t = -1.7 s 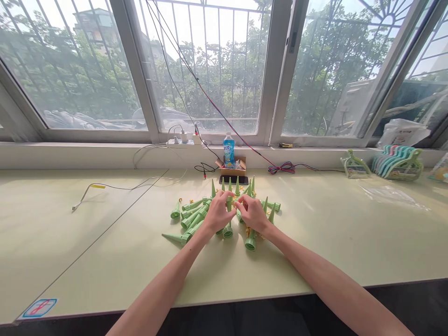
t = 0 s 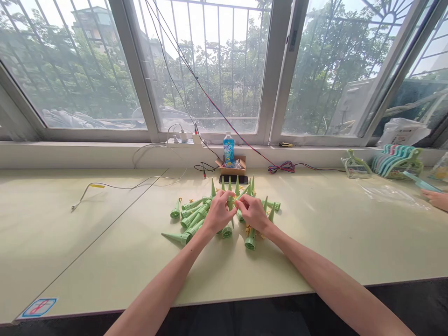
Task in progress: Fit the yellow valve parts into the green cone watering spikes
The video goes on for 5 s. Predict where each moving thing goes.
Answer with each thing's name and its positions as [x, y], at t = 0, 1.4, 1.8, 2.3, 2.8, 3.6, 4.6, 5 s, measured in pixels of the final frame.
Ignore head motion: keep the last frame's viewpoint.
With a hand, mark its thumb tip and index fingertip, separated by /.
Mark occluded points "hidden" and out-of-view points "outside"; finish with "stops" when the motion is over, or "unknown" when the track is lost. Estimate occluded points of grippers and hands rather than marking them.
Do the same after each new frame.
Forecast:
green cone watering spike: [230, 203] [231, 203] [231, 203] [230, 202] [224, 195] [226, 196] [228, 200] [233, 202]
left hand: [236, 205]/[237, 199] [236, 206]/[237, 198] [236, 206]/[237, 197] [236, 203]/[235, 195] [233, 197]/[229, 191] [232, 196]/[233, 191] [230, 190]/[231, 195] [233, 192]/[233, 201]

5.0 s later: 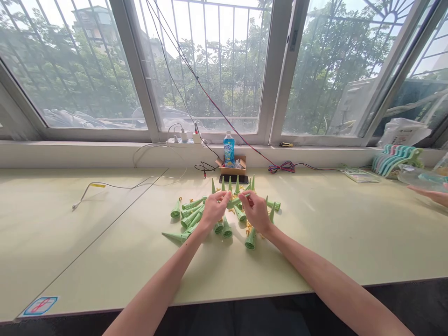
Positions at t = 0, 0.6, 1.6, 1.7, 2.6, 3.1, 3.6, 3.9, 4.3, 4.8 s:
green cone watering spike: [233, 202] [237, 202] [225, 195] [225, 195] [227, 196] [229, 192] [229, 194] stops
left hand: [233, 192]/[233, 201] [243, 209]/[243, 199] [226, 199]/[227, 202] [226, 200]/[228, 201] [226, 203]/[227, 199] [226, 203]/[228, 203] [227, 205]/[228, 202] [224, 205]/[225, 204] [224, 204]/[227, 200] [222, 192]/[223, 194]
right hand: [240, 195]/[240, 201] [244, 192]/[243, 199] [239, 197]/[240, 204] [239, 197]/[240, 204] [238, 199]/[239, 206] [238, 198]/[239, 206] [237, 198]/[238, 206] [237, 198]/[238, 207] [236, 199]/[237, 208] [236, 202]/[237, 212]

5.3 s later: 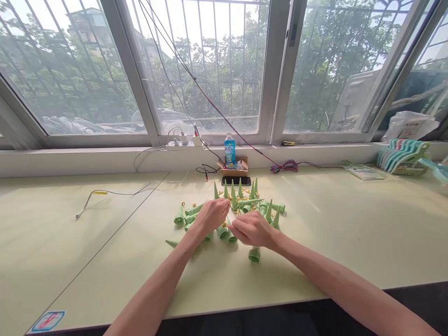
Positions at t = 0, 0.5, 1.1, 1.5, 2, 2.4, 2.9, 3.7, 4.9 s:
green cone watering spike: [234, 199] [234, 199] [240, 200] [242, 203] [245, 193] [247, 195] [260, 189] [265, 195] [264, 192]
left hand: [227, 205]/[226, 214] [230, 207]/[229, 215] [234, 207]/[235, 205] [234, 209]/[236, 207] [247, 223]/[249, 217] [249, 226]/[248, 223] [249, 223]/[246, 223] [249, 222]/[245, 224] [246, 220]/[242, 224]
right hand: [230, 227]/[241, 235] [253, 202]/[250, 204] [256, 198]/[252, 204] [246, 197]/[248, 203] [247, 183]/[248, 188] [248, 187]/[249, 192] [263, 176]/[263, 179] [265, 184]/[269, 187] [249, 204]/[247, 203]

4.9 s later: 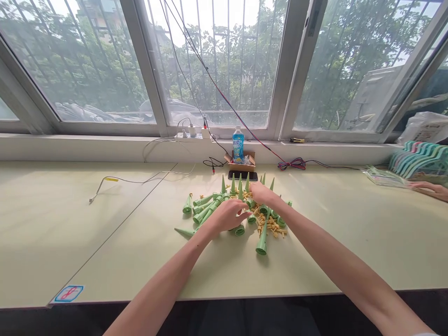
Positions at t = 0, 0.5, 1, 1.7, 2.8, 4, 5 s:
green cone watering spike: hidden hidden [242, 207] [242, 201] [240, 189] [233, 185] [233, 185]
left hand: [251, 213]/[246, 217] [248, 210]/[245, 214] [245, 208]/[242, 215] [245, 197]/[239, 210] [245, 191]/[242, 198] [239, 189]/[236, 194] [240, 190]/[236, 193]
right hand: [254, 199]/[252, 197] [255, 202]/[252, 201] [246, 206]/[248, 207] [245, 198]/[244, 200] [242, 199]/[242, 188] [252, 201]/[247, 199] [251, 199]/[245, 199]

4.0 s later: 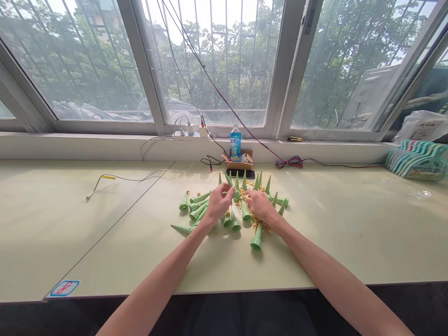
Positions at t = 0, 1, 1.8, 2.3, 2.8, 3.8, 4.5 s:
right hand: [249, 199]/[244, 198] [248, 197]/[242, 197] [246, 189]/[245, 188] [246, 189]/[245, 189] [247, 188]/[246, 189] [245, 189]/[246, 193] [244, 190]/[245, 190]

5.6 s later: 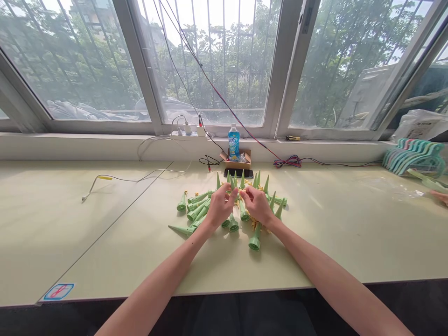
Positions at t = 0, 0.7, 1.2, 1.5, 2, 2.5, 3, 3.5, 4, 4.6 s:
green cone watering spike: [232, 186] [235, 187] [235, 189] [237, 190] [237, 190] [237, 190] [233, 190] [237, 190] [240, 193] [238, 187]
left hand: [239, 190]/[235, 195] [230, 184]/[238, 188] [234, 185]/[235, 189] [237, 186]/[237, 187] [240, 194]/[239, 186] [232, 185]/[234, 185] [230, 182]/[235, 207] [233, 184]/[239, 207] [238, 187]/[238, 204] [244, 193]/[242, 197]

